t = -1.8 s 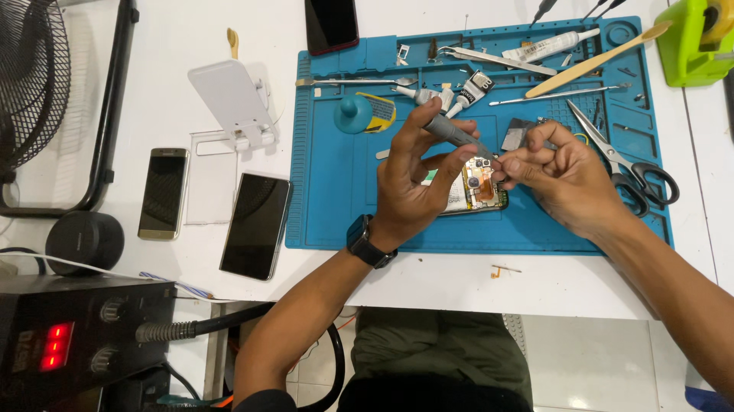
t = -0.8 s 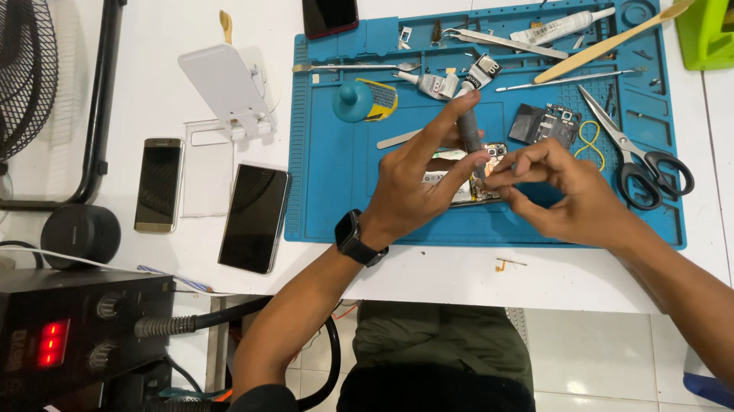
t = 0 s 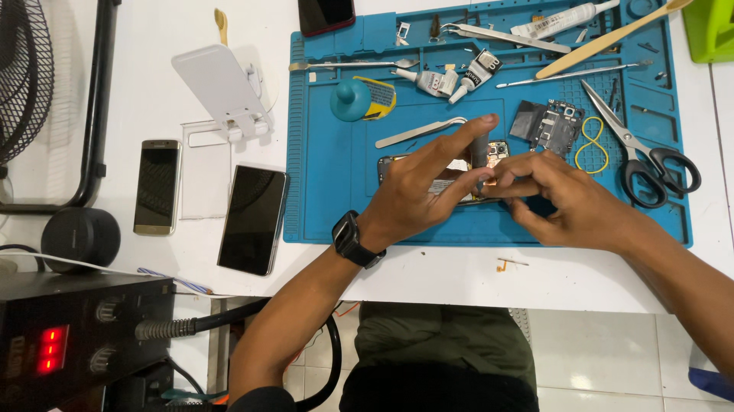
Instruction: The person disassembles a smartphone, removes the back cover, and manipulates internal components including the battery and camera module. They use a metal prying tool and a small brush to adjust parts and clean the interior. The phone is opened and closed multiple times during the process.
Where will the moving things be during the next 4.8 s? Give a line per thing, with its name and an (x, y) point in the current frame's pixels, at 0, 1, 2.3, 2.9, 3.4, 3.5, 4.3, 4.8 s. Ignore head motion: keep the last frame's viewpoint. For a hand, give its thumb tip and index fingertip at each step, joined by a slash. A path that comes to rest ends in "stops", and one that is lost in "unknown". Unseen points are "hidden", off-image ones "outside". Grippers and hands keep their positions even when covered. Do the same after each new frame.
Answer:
grey precision screwdriver: (479, 150) (463, 134) (480, 161) (483, 164) (487, 171) (490, 173) (498, 178) (492, 177)
left hand: (485, 175)/(483, 127) (475, 162)/(457, 99) (487, 185)/(485, 137) (487, 189)/(489, 142) (485, 192)/(495, 150) (486, 193)/(497, 156) (488, 193)/(512, 159) (509, 202)/(509, 154)
right hand: (513, 205)/(505, 184) (498, 190)/(520, 156) (504, 206)/(500, 181) (503, 207)/(498, 178) (501, 210)/(496, 175) (503, 207)/(499, 175) (513, 189)/(515, 155) (573, 115)/(587, 102)

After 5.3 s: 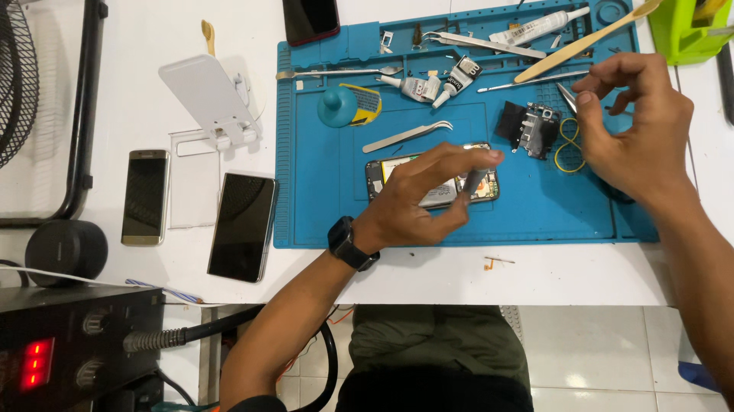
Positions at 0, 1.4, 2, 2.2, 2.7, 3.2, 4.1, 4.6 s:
grey precision screwdriver: (474, 180) (471, 172) (472, 175) (470, 169) (433, 126) (421, 121) (396, 114) (415, 140)
black motherboard cover plate: (529, 127) (529, 127) (529, 127) (529, 127) (534, 126) (540, 119) (494, 144) (466, 172)
left hand: (465, 196)/(491, 164) (477, 193)/(484, 155) (476, 195)/(486, 155) (476, 192)/(481, 147) (454, 156)/(424, 87) (441, 144)/(401, 75) (401, 130)/(402, 83) (450, 166)/(424, 167)
right hand: (587, 93)/(602, 72) (527, 167)/(531, 153) (544, 189)/(533, 164) (546, 187)/(534, 168) (537, 169)/(551, 85) (534, 164)/(549, 92) (498, 187)/(513, 137) (481, 206)/(474, 156)

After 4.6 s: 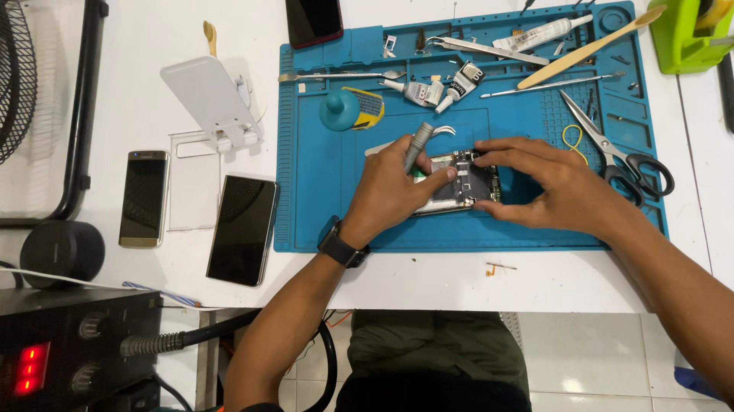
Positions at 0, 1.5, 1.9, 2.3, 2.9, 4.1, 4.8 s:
black motherboard cover plate: (470, 180) (473, 181) (472, 178) (480, 146) (496, 142) (497, 138) (475, 176)
left hand: (453, 172)/(426, 173) (453, 165)/(429, 163) (459, 178)/(433, 160) (445, 143)/(426, 163) (443, 133)/(451, 147) (458, 154)/(457, 144) (458, 167)/(428, 164)
right hand: (483, 213)/(477, 162) (484, 205)/(470, 157) (479, 209)/(476, 163) (506, 154)/(505, 143) (524, 136)/(521, 133) (534, 159)/(487, 152) (497, 210)/(481, 157)

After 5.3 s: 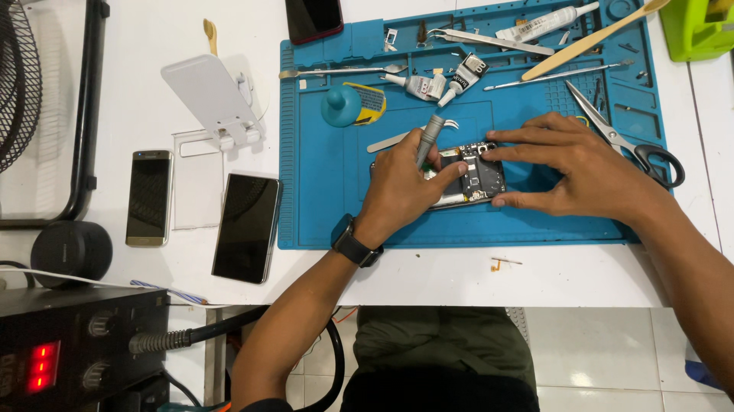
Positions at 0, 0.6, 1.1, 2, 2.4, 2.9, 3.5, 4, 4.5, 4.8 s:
grey precision screwdriver: (429, 138) (430, 140) (429, 140) (430, 140) (432, 141) (428, 143) (477, 176) (473, 167) (459, 168) (461, 172)
black motherboard cover plate: (478, 173) (479, 173) (480, 173) (479, 173) (481, 173) (487, 171) (543, 112) (538, 116) (502, 143) (497, 153)
left hand: (463, 166)/(436, 162) (464, 167)/(438, 165) (462, 168)/(439, 165) (462, 170)/(438, 163) (464, 170)/(440, 164) (466, 165)/(442, 165) (470, 187)/(485, 152) (475, 181)/(461, 172) (476, 183)/(458, 182) (484, 189)/(480, 175)
right hand: (504, 208)/(484, 155) (509, 207)/(490, 156) (509, 207)/(489, 159) (505, 204)/(486, 161) (497, 207)/(486, 154) (508, 163)/(500, 133) (581, 92)/(592, 71) (576, 97)/(584, 79) (530, 129)/(528, 114) (524, 138)/(518, 120)

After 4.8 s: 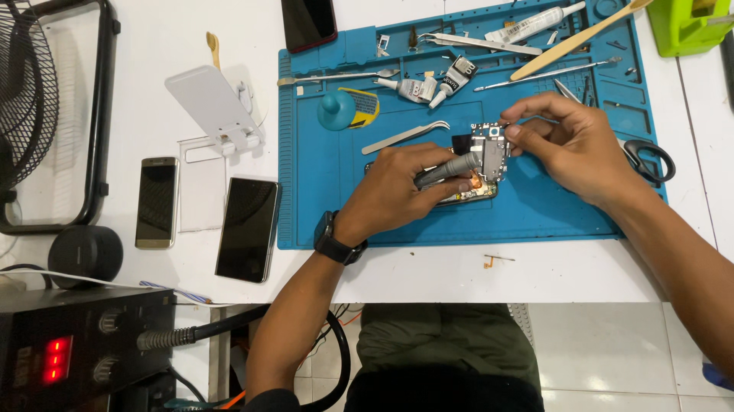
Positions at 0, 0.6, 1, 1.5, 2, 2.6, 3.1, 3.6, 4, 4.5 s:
grey precision screwdriver: (447, 171) (440, 154) (435, 154) (439, 154) (437, 154) (433, 149) (417, 111) (424, 119) (443, 133) (450, 136)
black motherboard cover plate: (485, 151) (473, 169) (469, 170) (468, 173) (468, 172) (466, 172) (458, 172) (460, 173) (467, 175) (468, 173)
left hand: (469, 186)/(466, 173) (463, 165)/(459, 160) (454, 169)/(448, 148) (454, 178)/(447, 150) (456, 180)/(448, 152) (454, 163)/(441, 156) (415, 125)/(423, 90) (435, 135)/(402, 71) (456, 149)/(433, 89) (465, 154)/(440, 98)
right hand: (511, 136)/(505, 119) (491, 153)/(483, 136) (486, 172)/(469, 145) (489, 178)/(470, 149) (490, 183)/(473, 139) (490, 177)/(469, 144) (488, 183)/(469, 159) (486, 192)/(463, 160) (487, 195)/(465, 161) (488, 191)/(468, 153)

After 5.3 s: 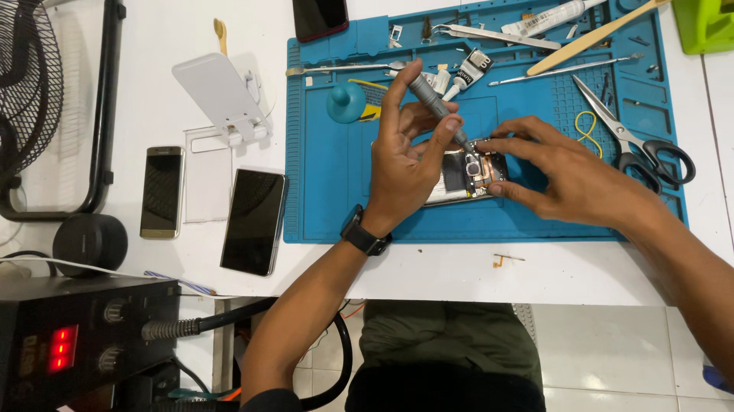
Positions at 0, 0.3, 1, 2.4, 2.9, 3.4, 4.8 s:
grey precision screwdriver: (438, 109) (432, 116) (423, 111) (427, 106) (451, 124) (465, 123) (451, 119)
left hand: (453, 124)/(416, 67) (439, 121)/(405, 74) (432, 114)/(392, 70) (449, 125)/(400, 67) (473, 152)/(431, 93) (480, 151)/(454, 86) (472, 147)/(429, 86)
right hand: (496, 191)/(475, 146) (493, 193)/(475, 142) (497, 196)/(474, 142) (517, 171)/(521, 151) (512, 167)/(510, 149) (503, 174)/(503, 154) (509, 169)/(508, 135)

